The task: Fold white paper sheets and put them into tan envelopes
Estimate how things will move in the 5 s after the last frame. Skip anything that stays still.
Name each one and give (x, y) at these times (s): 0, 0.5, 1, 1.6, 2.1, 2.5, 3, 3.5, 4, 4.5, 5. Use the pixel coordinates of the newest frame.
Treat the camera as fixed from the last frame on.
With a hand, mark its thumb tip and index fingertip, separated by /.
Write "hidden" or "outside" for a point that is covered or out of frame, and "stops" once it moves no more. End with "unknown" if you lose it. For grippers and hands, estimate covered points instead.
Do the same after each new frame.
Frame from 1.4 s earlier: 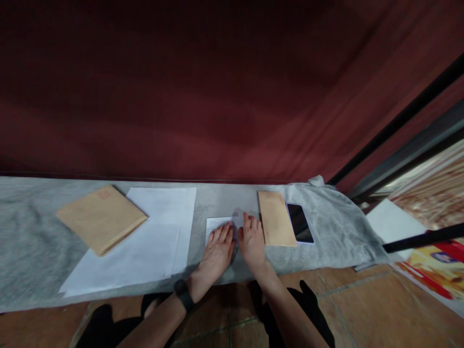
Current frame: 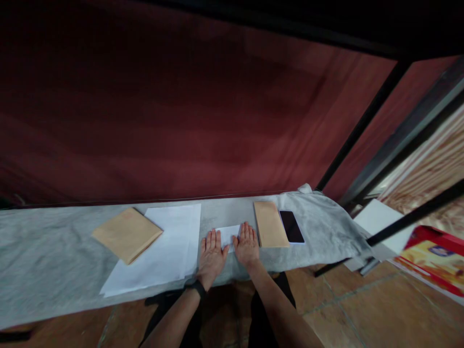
left hand: (226, 246)/(218, 233) (223, 262)/(222, 246) (225, 265)/(225, 249) (226, 266)/(225, 248) (233, 259)/(232, 243) (233, 253)/(229, 240) (226, 249)/(225, 235) (227, 246)/(225, 233) (223, 248)/(217, 233) (215, 244)/(207, 230) (210, 241)/(211, 234)
right hand: (235, 237)/(243, 225) (236, 238)/(243, 226) (234, 253)/(231, 240) (234, 252)/(231, 240) (238, 258)/(233, 244) (241, 257)/(237, 245) (232, 244)/(232, 233) (235, 248)/(238, 234) (237, 232)/(234, 223) (237, 224)/(233, 224) (238, 240)/(227, 236)

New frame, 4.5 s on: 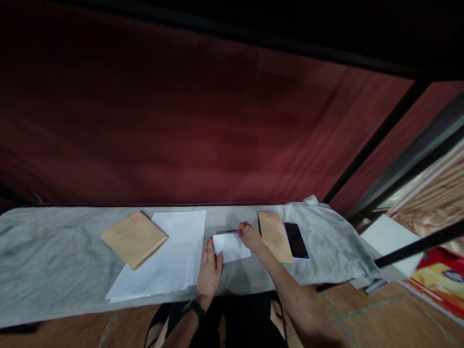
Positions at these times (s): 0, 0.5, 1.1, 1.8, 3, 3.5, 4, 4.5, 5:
folded white paper: (232, 247) (227, 247) (232, 260) stops
left hand: (220, 254)/(212, 239) (214, 251)/(216, 244) (220, 267)/(227, 255) (226, 264)/(219, 249) (237, 272)/(237, 256) (234, 275)/(235, 257) (232, 274)/(234, 257) (235, 269)/(231, 250) (229, 273)/(228, 255)
right hand: (242, 235)/(237, 235) (242, 252)/(232, 248) (246, 274)/(237, 266) (238, 261)/(244, 246) (240, 283)/(243, 263) (247, 252)/(242, 245) (245, 245)/(241, 243) (240, 267)/(240, 251) (238, 266)/(241, 250)

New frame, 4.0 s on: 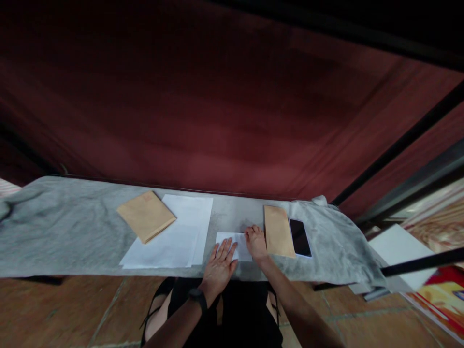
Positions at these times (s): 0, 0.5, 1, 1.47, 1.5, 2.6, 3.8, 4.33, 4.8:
left hand: (233, 260)/(237, 245) (236, 255)/(234, 238) (231, 259)/(231, 242) (229, 261)/(233, 246) (230, 261)/(233, 246) (233, 274)/(231, 250) (232, 250)/(229, 234) (229, 250)/(228, 235) (230, 249)/(224, 233)
right hand: (248, 235)/(244, 233) (242, 254)/(242, 240) (240, 253)/(244, 239) (235, 252)/(235, 240) (236, 252)/(237, 239) (238, 267)/(239, 249) (240, 266)/(246, 248) (233, 248)/(235, 235) (238, 251)/(245, 237)

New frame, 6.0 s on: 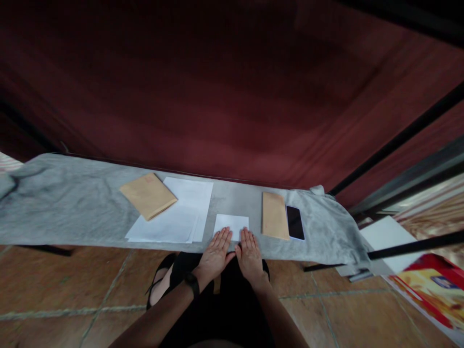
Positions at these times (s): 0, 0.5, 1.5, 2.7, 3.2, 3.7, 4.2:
folded white paper: (231, 227) (232, 228) (235, 227) (240, 223) (233, 226) stops
left hand: (232, 252)/(233, 234) (223, 250)/(220, 231) (233, 227)/(233, 215) (224, 215)/(226, 219) (220, 227)/(222, 214) (226, 233)/(230, 221) (234, 248)/(229, 226)
right hand: (237, 247)/(241, 232) (240, 249)/(246, 233) (240, 249)/(247, 233) (246, 229)/(239, 225) (248, 233)/(249, 226) (237, 236)/(238, 223) (237, 239)/(244, 224)

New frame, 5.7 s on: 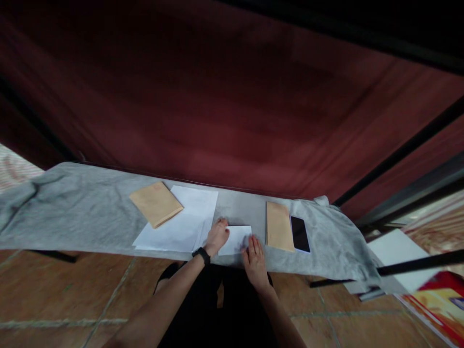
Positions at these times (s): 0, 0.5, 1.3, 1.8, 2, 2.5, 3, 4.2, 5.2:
folded white paper: (235, 240) (229, 237) (243, 239) (247, 236) stops
tan envelope: (156, 203) (156, 203) (178, 215) (195, 224) (202, 229) (212, 242) (218, 241) (218, 243) (214, 241)
right hand: (243, 252)/(248, 237) (225, 249)/(233, 231) (255, 244)/(256, 240) (223, 238)/(218, 238) (220, 246)/(216, 245) (235, 249)/(232, 242) (248, 245)/(249, 238) (245, 247)/(242, 244) unknown

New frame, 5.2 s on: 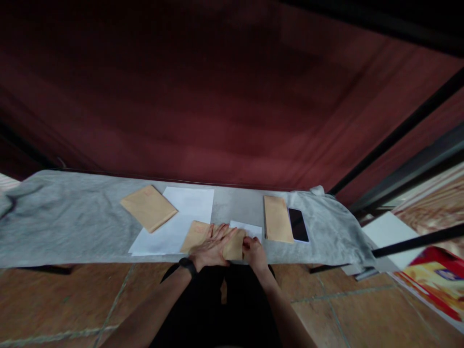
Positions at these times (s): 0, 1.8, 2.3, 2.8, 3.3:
folded white paper: (249, 231) (249, 231) (245, 238) (249, 228) (241, 243)
tan envelope: (214, 241) (221, 249) (196, 244) (191, 247) (190, 248)
left hand: (227, 267)/(235, 231) (216, 265)/(229, 234) (194, 260)/(195, 228) (188, 264)/(190, 231) (190, 265)/(191, 232)

